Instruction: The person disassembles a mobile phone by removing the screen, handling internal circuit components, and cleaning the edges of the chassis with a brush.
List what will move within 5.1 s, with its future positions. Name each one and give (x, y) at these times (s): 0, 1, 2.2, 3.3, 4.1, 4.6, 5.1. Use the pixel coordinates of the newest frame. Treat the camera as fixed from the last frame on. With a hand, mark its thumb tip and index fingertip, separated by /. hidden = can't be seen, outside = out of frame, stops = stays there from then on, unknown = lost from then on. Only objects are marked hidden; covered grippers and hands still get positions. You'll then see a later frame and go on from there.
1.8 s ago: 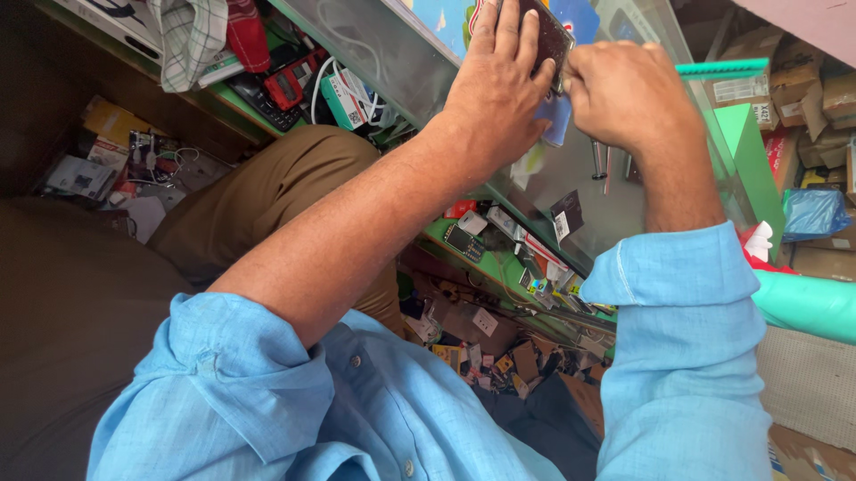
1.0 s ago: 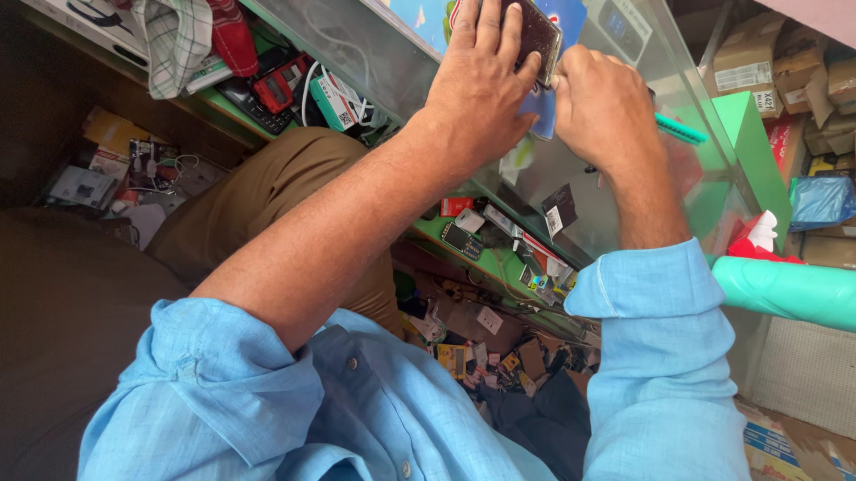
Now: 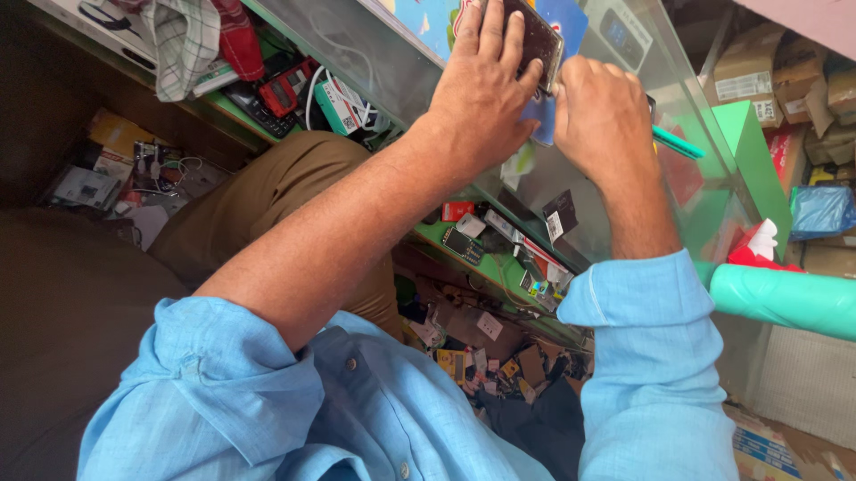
black-screen smartphone: (535, 37) (529, 31) (534, 30) (526, 28) (526, 24) (518, 31) (523, 31)
green-handled blade tool: (665, 138) (689, 34) (687, 70) (621, 59) (617, 86) (620, 2) (619, 69)
right hand: (557, 89)/(569, 86) (577, 37)/(579, 39) (579, 47)/(582, 48) outside outside outside outside

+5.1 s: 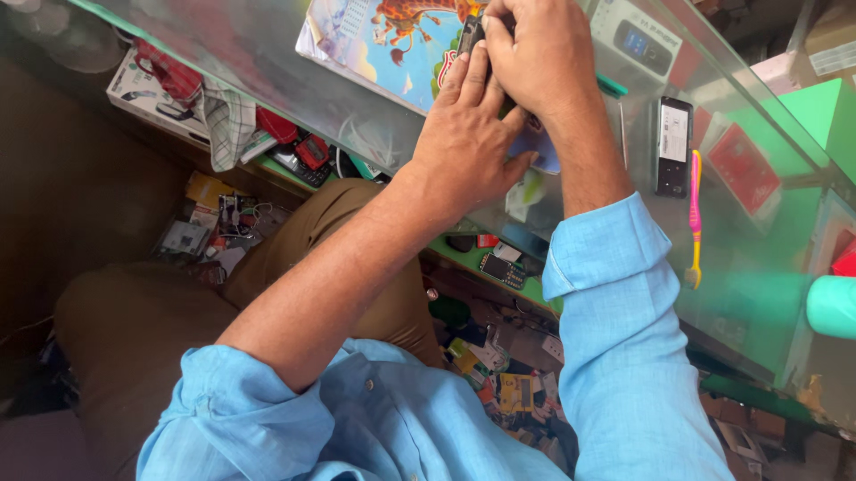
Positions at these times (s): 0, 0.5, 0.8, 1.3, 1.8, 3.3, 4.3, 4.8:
black-screen smartphone: (498, 67) (492, 67) (482, 60) (469, 65) (457, 65) (494, 54) (492, 54) (485, 50)
green-handled blade tool: (606, 84) (598, 46) (601, 50) (591, 35) (585, 29) (615, 81) hidden hidden
left hand: (529, 154)/(529, 80) (525, 148)/(524, 85) (523, 159)/(518, 92) (518, 161)/(518, 92) (521, 159)/(517, 96) (525, 161)/(522, 89) stops
right hand: (489, 21)/(495, 14) (477, 20)/(479, 13) (482, 20)/(481, 11) (471, 39)/(474, 37) (464, 56)/(468, 53) (507, 0)/outside (520, 32)/(526, 37) (496, 8)/(504, 10)

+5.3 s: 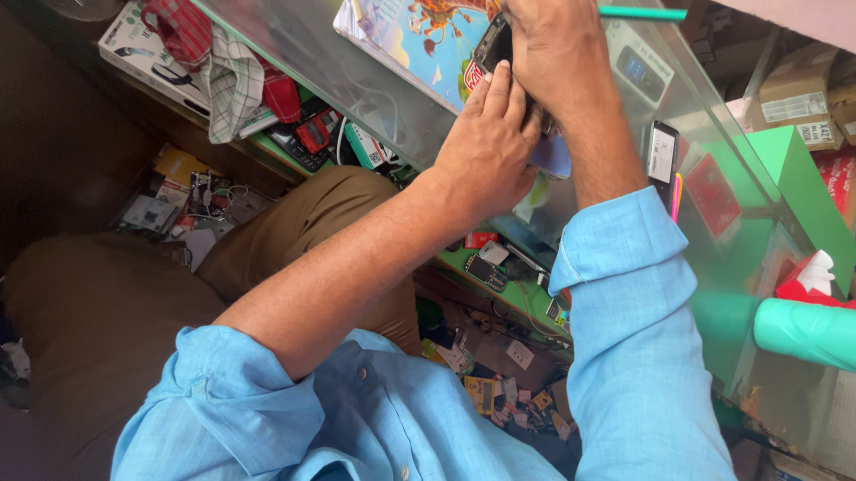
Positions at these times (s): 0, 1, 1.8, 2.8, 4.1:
black-screen smartphone: (506, 59) (484, 66) (506, 53) (505, 53) (493, 75)
green-handled blade tool: (615, 12) (599, 8) (606, 42) (615, 114) (605, 38)
left hand: (527, 174)/(533, 94) (528, 166)/(535, 105) (527, 169)/(530, 108) (531, 176)/(528, 101) (528, 169)/(541, 112)
right hand: (517, 19)/(509, 4) (496, 63)/(494, 60) (486, 46)/(493, 39) (522, 17)/(530, 19) (496, 64)/(493, 58)

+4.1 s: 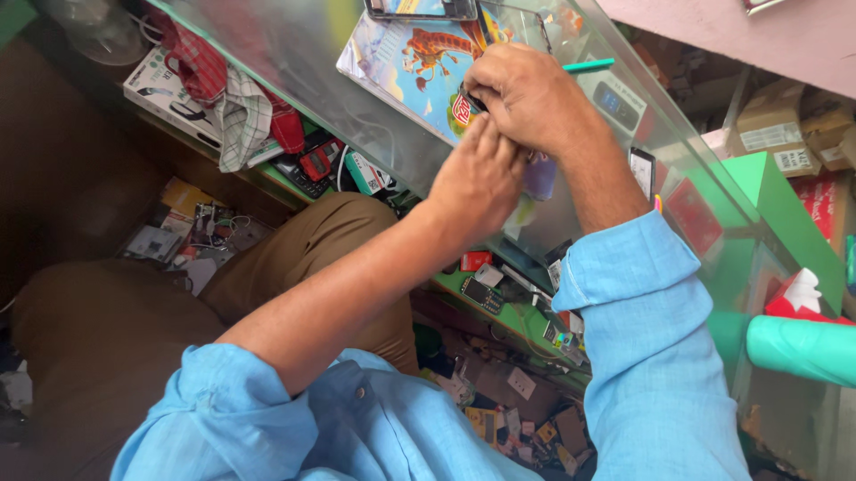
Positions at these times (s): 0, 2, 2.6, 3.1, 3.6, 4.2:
black-screen smartphone: (479, 102) (504, 109) (510, 101) (503, 104) (523, 108) (527, 110)
green-handled blade tool: (575, 68) hidden (667, 204) stops
left hand: (514, 186)/(523, 134) (481, 82)/(450, 71) (475, 110)/(476, 69) (473, 115)/(473, 74) (471, 77)/(481, 34) (460, 44)/(459, 30)
right hand: (481, 92)/(478, 86) (585, 154)/(583, 148) (520, 137)/(546, 90) (511, 121)/(525, 97) (547, 112)/(540, 100) (554, 136)/(554, 117)

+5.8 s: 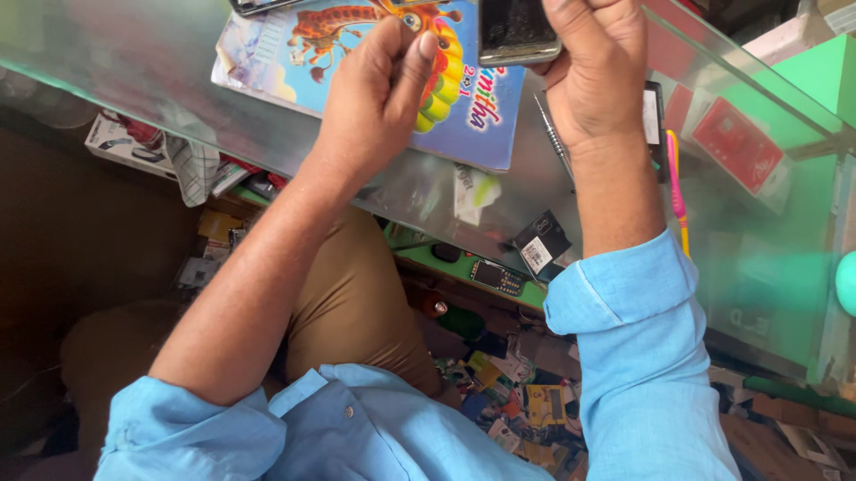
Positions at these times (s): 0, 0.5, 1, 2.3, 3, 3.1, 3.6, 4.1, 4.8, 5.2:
black-screen smartphone: (515, 21) (456, 16) (445, 26) (450, 0) (381, 22) (379, 22) (369, 8) (351, 19) (360, 17) (353, 9)
yellow and pink toothbrush: (678, 202) (678, 202) (678, 202) (678, 202) (678, 202) (678, 202) (678, 202) (765, 210) (243, 279) (298, 169)
left hand: (435, 42)/(417, 66) (410, 28)/outside (405, 33)/outside (341, 0)/(406, 6) outside outside outside outside outside outside
right hand: outside (495, 28)/(485, 9) (499, 19)/(473, 12) (516, 18)/outside unknown

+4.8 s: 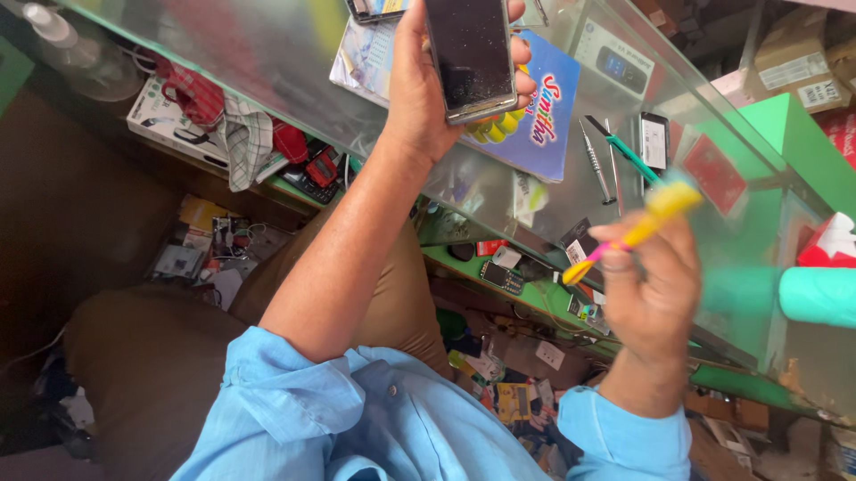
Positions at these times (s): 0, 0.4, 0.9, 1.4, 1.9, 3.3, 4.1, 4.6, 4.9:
black-screen smartphone: (472, 48) (465, 40) (464, 35) (460, 38) (457, 41) (496, 110) (532, 85) (522, 83) (530, 75)
yellow and pink toothbrush: (629, 235) (486, 170) (483, 180) (483, 183) (514, 160) (698, 249) (661, 238) (645, 215) (640, 211)
left hand: outside/(516, 5) outside/(507, 3) outside/(509, 10) (409, 1)/(506, 18) (407, 3)/(501, 20) (473, 47)/(512, 72) (510, 44)/(552, 96) (507, 44)/(543, 90) (512, 36)/(546, 85)
right hand: (612, 239)/(614, 235) (490, 181)/(495, 163) (485, 184)/(487, 174) (483, 188)/(487, 179) (512, 166)/(520, 164) (685, 253)/(685, 251) (647, 251)/(655, 255) (632, 228)/(637, 232) (630, 226)/(633, 228)

